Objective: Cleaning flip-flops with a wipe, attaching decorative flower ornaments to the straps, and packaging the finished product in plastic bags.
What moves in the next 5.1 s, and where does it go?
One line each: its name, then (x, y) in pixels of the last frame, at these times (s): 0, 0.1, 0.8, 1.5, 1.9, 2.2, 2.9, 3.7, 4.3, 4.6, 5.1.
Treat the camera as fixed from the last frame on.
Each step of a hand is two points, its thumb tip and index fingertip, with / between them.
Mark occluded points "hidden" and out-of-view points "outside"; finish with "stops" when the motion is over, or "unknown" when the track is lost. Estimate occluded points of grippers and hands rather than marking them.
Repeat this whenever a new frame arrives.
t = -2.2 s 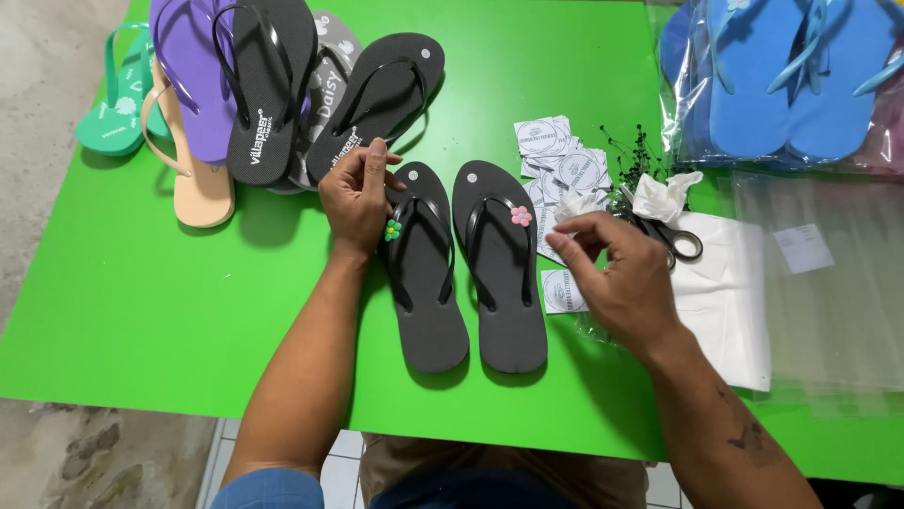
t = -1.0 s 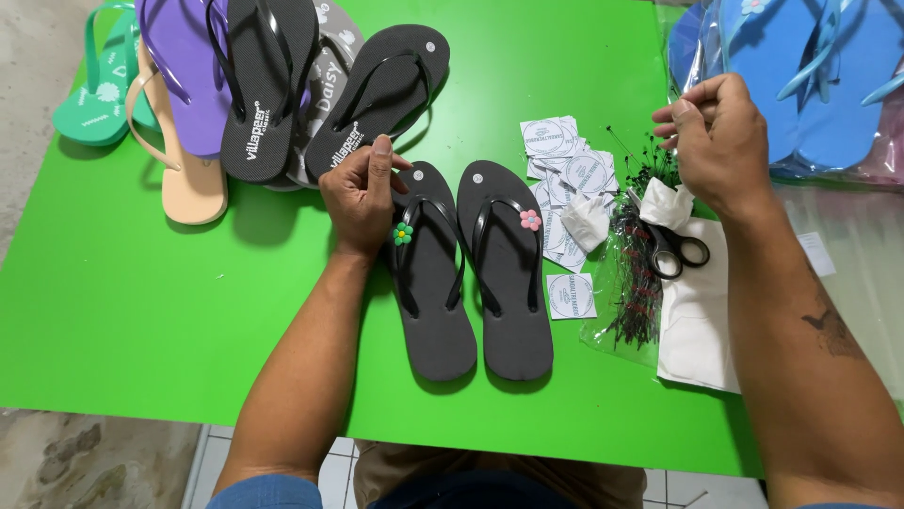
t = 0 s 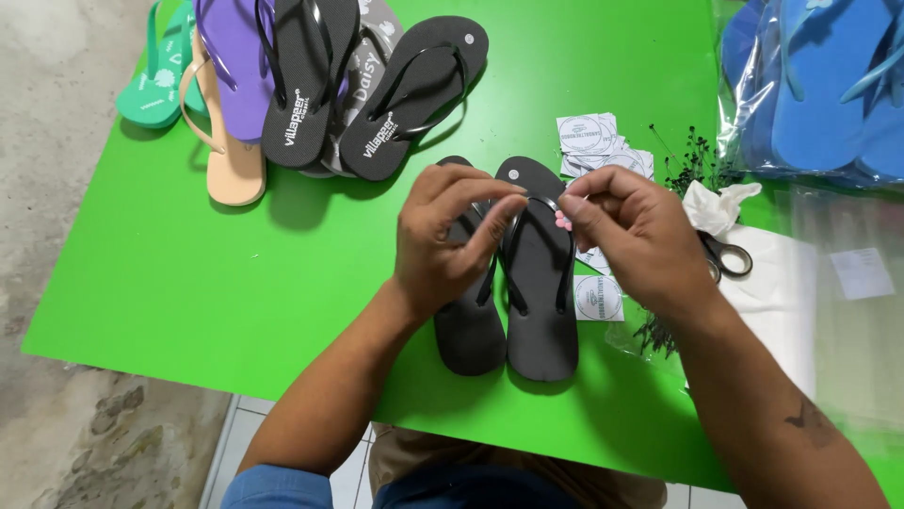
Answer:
black flip-flop with green flower: (468, 294) (468, 294) (468, 294) (468, 294) (468, 294) (468, 294) (468, 294) (468, 294) (509, 284) (545, 300) (577, 280)
black flip-flop with pink flower: (538, 270) (538, 270) (538, 270) (538, 270) (538, 270) (538, 270) (538, 270) (538, 270) (563, 264) (591, 286) (614, 270)
thin black tag fastener string: (544, 199) (545, 207) (525, 197) (545, 208) (513, 232) (512, 238) (509, 243) (516, 221) (549, 221) (586, 234) (597, 231)
left hand: (520, 200)/(515, 193) (537, 213)/(532, 193) (510, 204)/(507, 196) (515, 205)/(514, 202) (478, 246)/(481, 222) (490, 254)/(486, 225) (492, 247)/(485, 241) (507, 228)/(496, 223) (536, 226)/(541, 217) (564, 240)/(570, 228) (575, 235)/(575, 220)
right hand: (564, 206)/(565, 205) (553, 213)/(548, 211) (574, 226)/(589, 146) (572, 225)/(568, 221) (553, 234)/(545, 234) (547, 230)/(531, 222) (537, 238)/(522, 237) (533, 217)/(536, 206) (586, 215)/(576, 210) (609, 231)/(604, 227) (619, 223)/(619, 215)

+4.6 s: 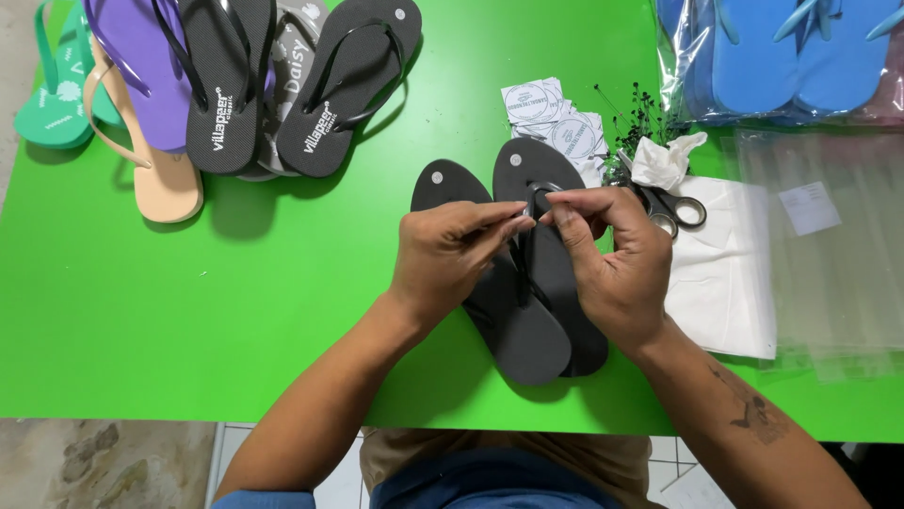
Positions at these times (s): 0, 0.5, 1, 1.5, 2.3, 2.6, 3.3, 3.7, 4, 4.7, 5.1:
black flip-flop with green flower: (497, 286) (528, 268) stops
black flip-flop with pink flower: (551, 260) (574, 238) stops
left hand: (518, 217)/(522, 204) (530, 210)/(529, 195) (531, 202)/(533, 194) (530, 203)/(529, 199) (534, 208)/(533, 197) (535, 212)/(529, 199) (538, 214)/(532, 201) (538, 211)/(535, 200) (535, 207)/(536, 202) (525, 208)/(532, 209) (526, 211)/(530, 211)
right hand: (561, 203)/(555, 199) (572, 192)/(571, 184) (556, 208)/(557, 203) (553, 207)/(552, 207) (557, 202)/(552, 207) (548, 211)/(547, 211) (550, 210)/(548, 213) (551, 206)/(548, 208) (549, 209)/(547, 208) (544, 212)/(541, 214) (545, 212)/(539, 217)

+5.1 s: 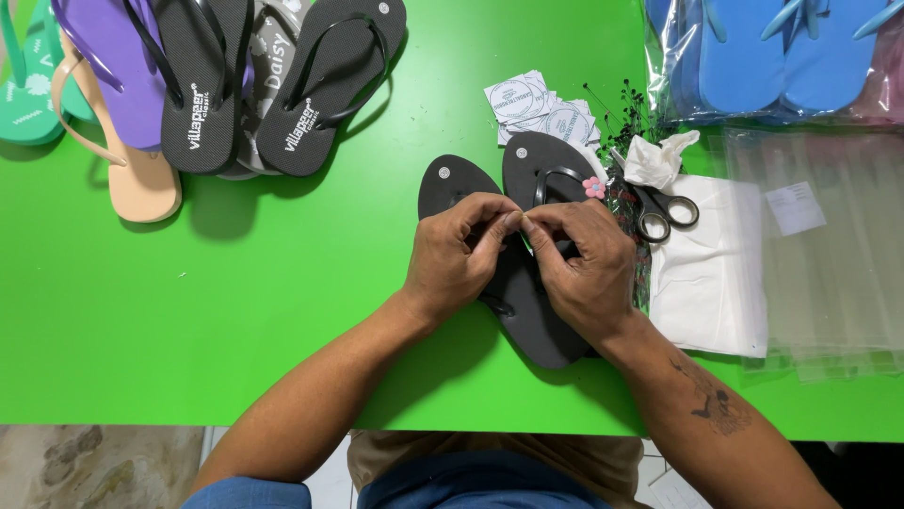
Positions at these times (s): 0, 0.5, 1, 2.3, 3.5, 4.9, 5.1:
black flip-flop with green flower: (507, 273) (507, 274) (508, 273) (456, 267) (425, 152) stops
black flip-flop with pink flower: (559, 242) (559, 243) (561, 243) (573, 248) (511, 160) stops
thin black tag fastener string: (521, 215) (518, 212) (522, 214) (497, 245) hidden (471, 166) (471, 166)
left hand: (511, 211)/(515, 211) (508, 207)/(511, 208) (513, 208)/(514, 208) (437, 198)/(448, 186) (498, 226)/(500, 186) (592, 297)/(589, 258) (569, 262)/(581, 251)
right hand: (530, 212)/(524, 217) (529, 211)/(526, 209) (529, 214)/(526, 212) (606, 193)/(605, 182) (738, 258)/(815, 220) (770, 275)/(854, 265) (825, 273)/(778, 275)

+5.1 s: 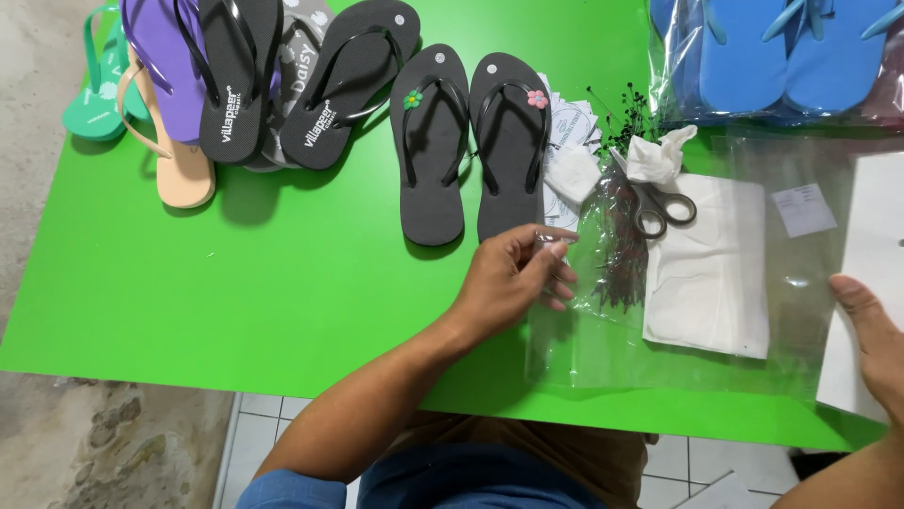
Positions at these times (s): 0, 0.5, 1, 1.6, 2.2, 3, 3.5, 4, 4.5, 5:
black flip-flop with green flower: (431, 146) (431, 146) (431, 146) (431, 146) (439, 117) (514, 91) (541, 106) (534, 104) (546, 112) (547, 103)
black flip-flop with pink flower: (510, 153) (510, 153) (510, 153) (510, 153) (522, 129) (618, 108) (644, 120) (631, 124) (649, 116) (653, 120)
clear plastic bag with white header: (720, 283) (674, 284) (428, 282) (400, 289) stops
left hand: (563, 249)/(577, 241) (477, 214)/(478, 238) (284, 238)/(280, 283) (392, 171)/(360, 167) (425, 128)/(400, 128) (523, 157)/(492, 104) (556, 229)/(546, 176) (562, 209)/(549, 187) (568, 231)/(553, 221) (569, 233)/(556, 213)
right hand: (845, 277)/(798, 280) (882, 271)/(862, 238) (564, 278)/(571, 319) (557, 160)/(577, 159) (543, 124)/(563, 122) (628, 138)/(697, 106) (645, 142)/(682, 130) (628, 150)/(671, 128) (648, 142)/(700, 114) (648, 142)/(697, 130)

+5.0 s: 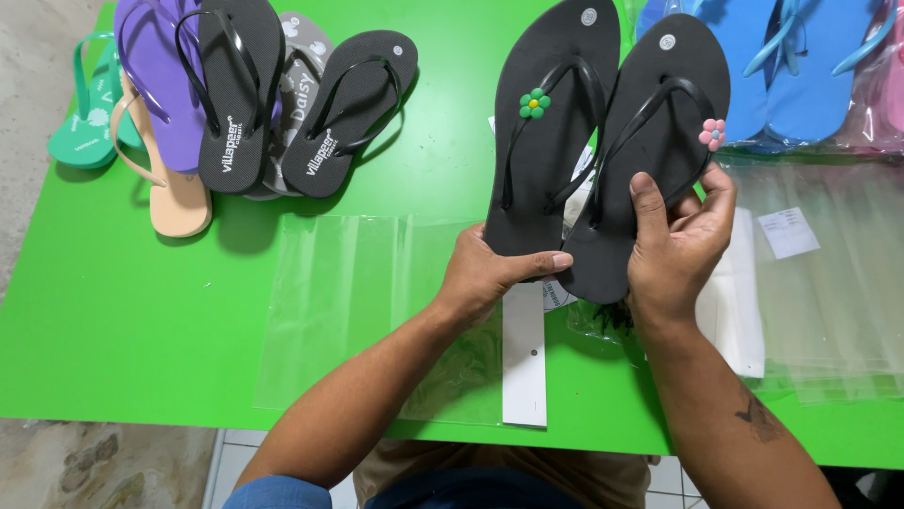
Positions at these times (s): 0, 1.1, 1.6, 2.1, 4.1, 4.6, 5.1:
black flip-flop with green flower: (545, 139) (643, 129) (583, 140) (584, 147) (695, 230) (662, 241) (662, 224)
black flip-flop with pink flower: (647, 156) (615, 228) (578, 238) (568, 252) (686, 336) (659, 341) (651, 347)
clear plastic bag with white header: (405, 318) (405, 318) (405, 318) (405, 318) (391, 325) (384, 332) (385, 319)
left hand: (570, 262)/(555, 242) (485, 189)/(488, 178) (478, 174)/(482, 183) (479, 175)/(471, 199) (504, 311)/(491, 250) (494, 294)/(482, 230) (485, 303)/(489, 221)
right hand: (641, 175)/(685, 163) (765, 138)/(754, 138) (700, 152)/(682, 153) (699, 161)/(686, 164) (815, 238)/(791, 216) (756, 231)/(752, 224) (775, 221)/(771, 199)

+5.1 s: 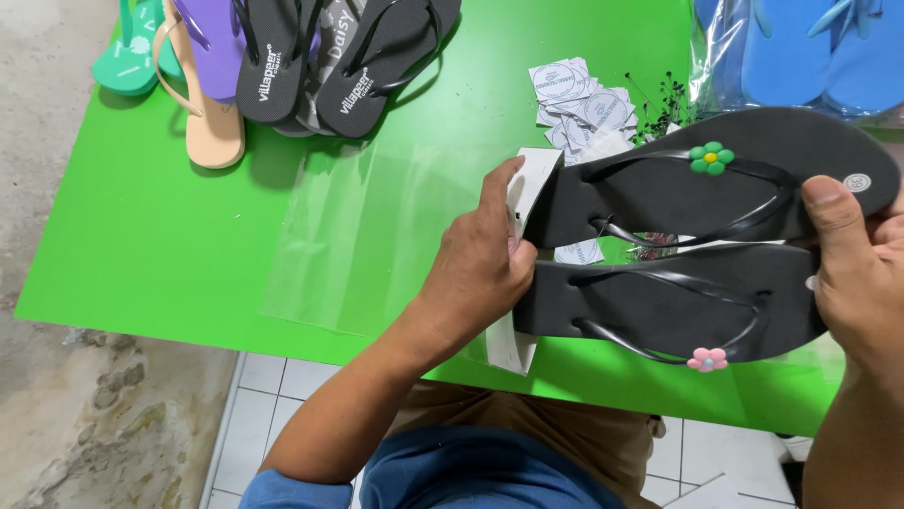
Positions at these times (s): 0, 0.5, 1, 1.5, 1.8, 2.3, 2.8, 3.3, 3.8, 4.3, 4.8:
black flip-flop with green flower: (699, 181) (592, 224) (546, 240) (513, 239) (529, 232) (503, 218) (483, 223) (472, 220) (426, 185) (398, 179) (436, 209)
black flip-flop with pink flower: (675, 301) (591, 326) (553, 328) (514, 323) (520, 314) (491, 301) (477, 303) (460, 296) (417, 263) (390, 251) (393, 271)
clear plastic bag with white header: (410, 252) (423, 256) (398, 246) (399, 241) (412, 239) (418, 236) (427, 250) (424, 250) (385, 228) (361, 220) (424, 248)
left hand: (509, 247)/(520, 164) (532, 251)/(547, 167) (520, 261)/(528, 177) (486, 315)/(485, 264) (499, 327)/(500, 279) (520, 325)/(506, 272) (543, 341)/(551, 296) (559, 328)/(582, 280) (538, 302)/(531, 230) (493, 278)/(491, 213) (549, 309)/(569, 248)
right hand: (824, 178)/(822, 158) (679, 234)/(668, 234) (610, 261)/(611, 297) (595, 268)/(610, 313) (606, 265)/(646, 318) (594, 272)/(594, 308) (568, 284)/(574, 282) (570, 273)/(550, 255) (536, 290)/(522, 242) (525, 312)/(511, 247) (523, 305)/(549, 310)

